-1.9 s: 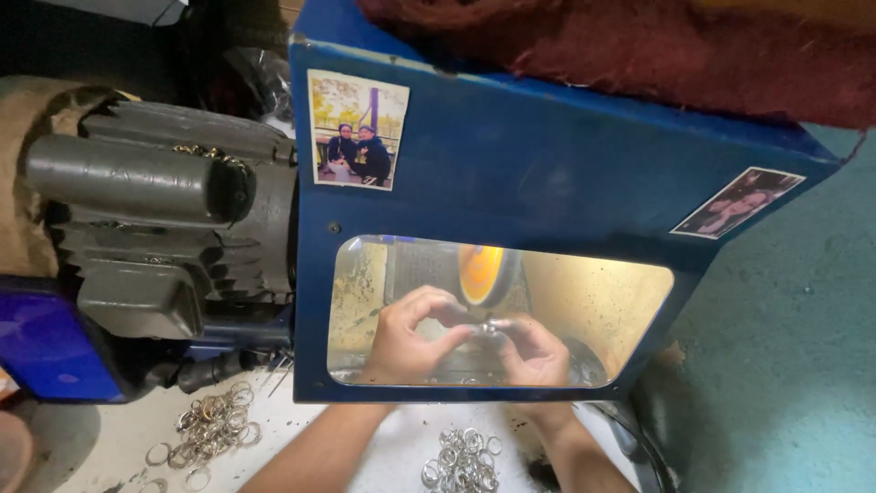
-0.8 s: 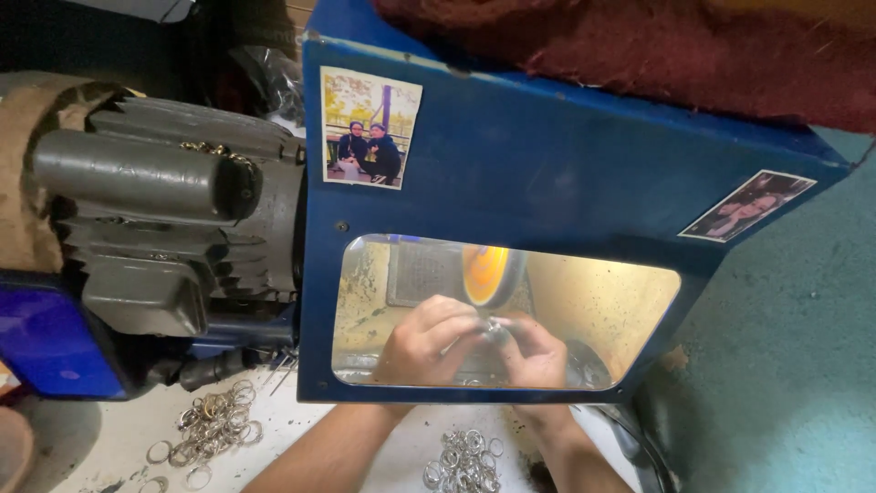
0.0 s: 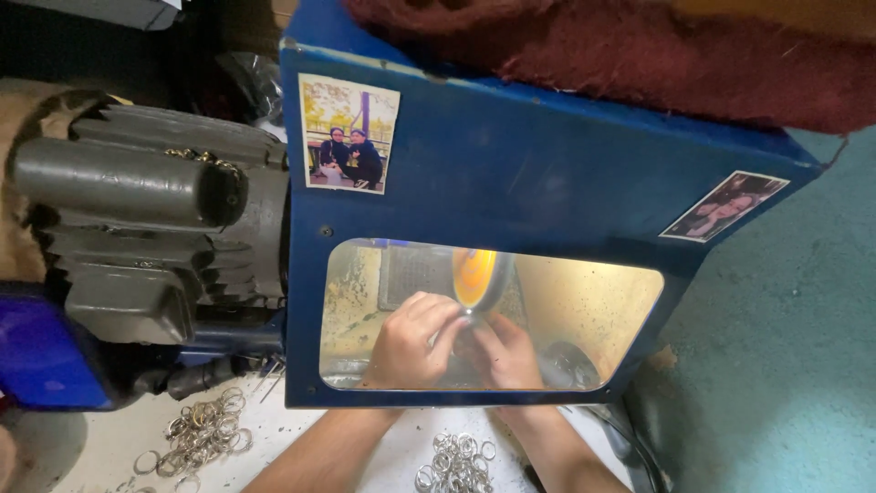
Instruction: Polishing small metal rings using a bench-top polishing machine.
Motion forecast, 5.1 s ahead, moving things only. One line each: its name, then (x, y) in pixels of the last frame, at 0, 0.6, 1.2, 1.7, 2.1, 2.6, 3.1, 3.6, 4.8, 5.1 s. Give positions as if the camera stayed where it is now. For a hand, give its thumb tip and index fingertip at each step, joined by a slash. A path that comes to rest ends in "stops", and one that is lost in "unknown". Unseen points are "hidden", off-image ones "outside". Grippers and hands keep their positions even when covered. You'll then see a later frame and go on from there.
silver metal ring: (468, 312) (481, 326) (478, 319) (480, 334) (478, 333) (472, 330) (467, 323) (461, 311) (465, 314) (467, 336)
left hand: (463, 316)/(465, 313) (472, 333)/(469, 323) (468, 322)/(473, 316) (477, 348)/(475, 324) (476, 343)/(473, 332) (470, 338)/(467, 332) (462, 325)/(464, 323) (461, 314)/(466, 317) (461, 321)/(463, 315) (454, 327)/(451, 317)
right hand: (466, 319)/(456, 306) (480, 337)/(484, 330) (476, 325)/(479, 319) (485, 349)/(485, 345) (478, 343)/(479, 335) (481, 334)/(481, 331) (468, 330)/(469, 316) (464, 315)/(460, 305) (469, 317)/(468, 306) (475, 349)/(474, 335)

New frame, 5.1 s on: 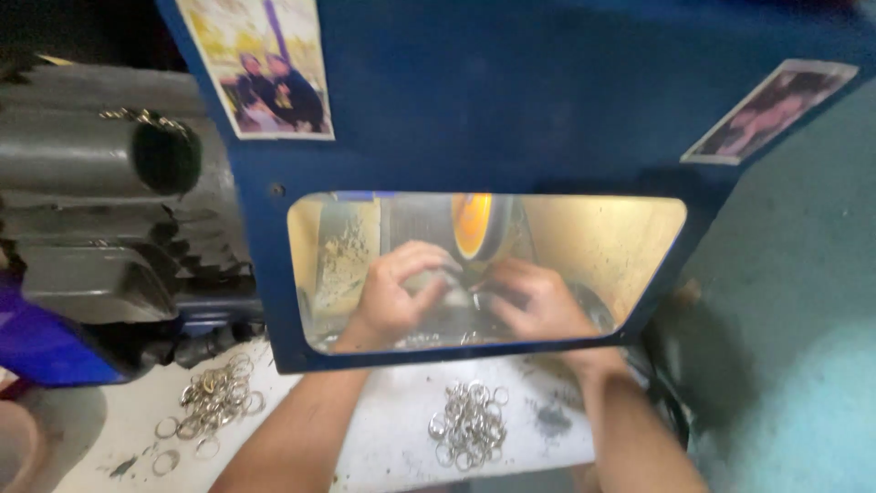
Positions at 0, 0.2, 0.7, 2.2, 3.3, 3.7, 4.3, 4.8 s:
silver metal ring: (472, 288) hidden hidden hidden (417, 401) stops
silver metal ring: hidden hidden hidden hidden (465, 274) (448, 264) (433, 248) (429, 247)
left hand: (456, 280)/(453, 270) (442, 255)/(447, 263) (440, 252)/(449, 264) (448, 258)/(453, 272) (464, 284)/(465, 264) (449, 266)/(446, 252) (439, 259)/(429, 247) (438, 257)/(429, 248)
right hand: (482, 301)/(479, 286) (488, 323)/(480, 321) (490, 332)/(477, 324) (426, 410)/(418, 393) (467, 286)/(468, 271) (470, 293)/(476, 267) (457, 303)/(463, 273) (443, 296)/(474, 258)

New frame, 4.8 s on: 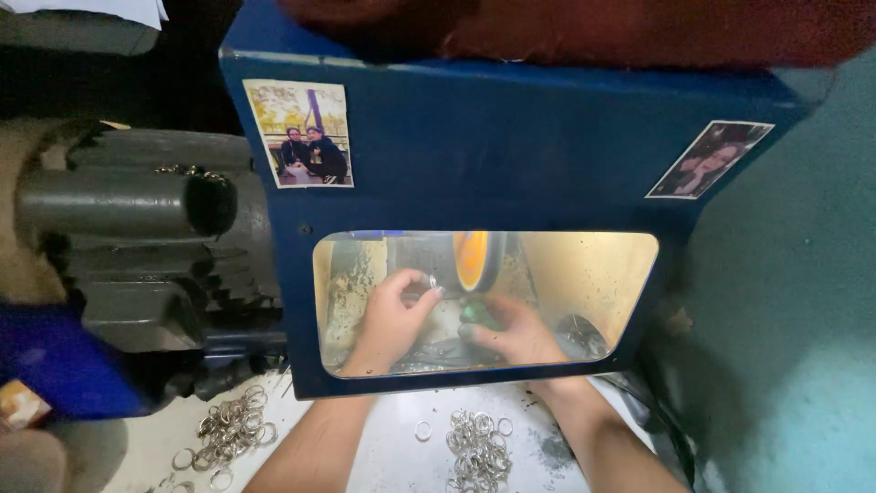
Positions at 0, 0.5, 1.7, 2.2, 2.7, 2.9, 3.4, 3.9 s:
silver metal ring: (433, 281) (435, 283) (466, 298) (462, 292) stops
left hand: (441, 289)/(432, 281) (442, 290)/(435, 284) (464, 301)/(466, 301) (463, 293)/(468, 297) (461, 299)/(468, 304) stops
right hand: (445, 325)/(475, 290) (449, 320)/(461, 295) (451, 314)/(470, 292) (470, 295)/(462, 300) (467, 302)/(458, 297) (470, 301)/(462, 301) (466, 294)/(462, 301) (472, 294)/(464, 297)

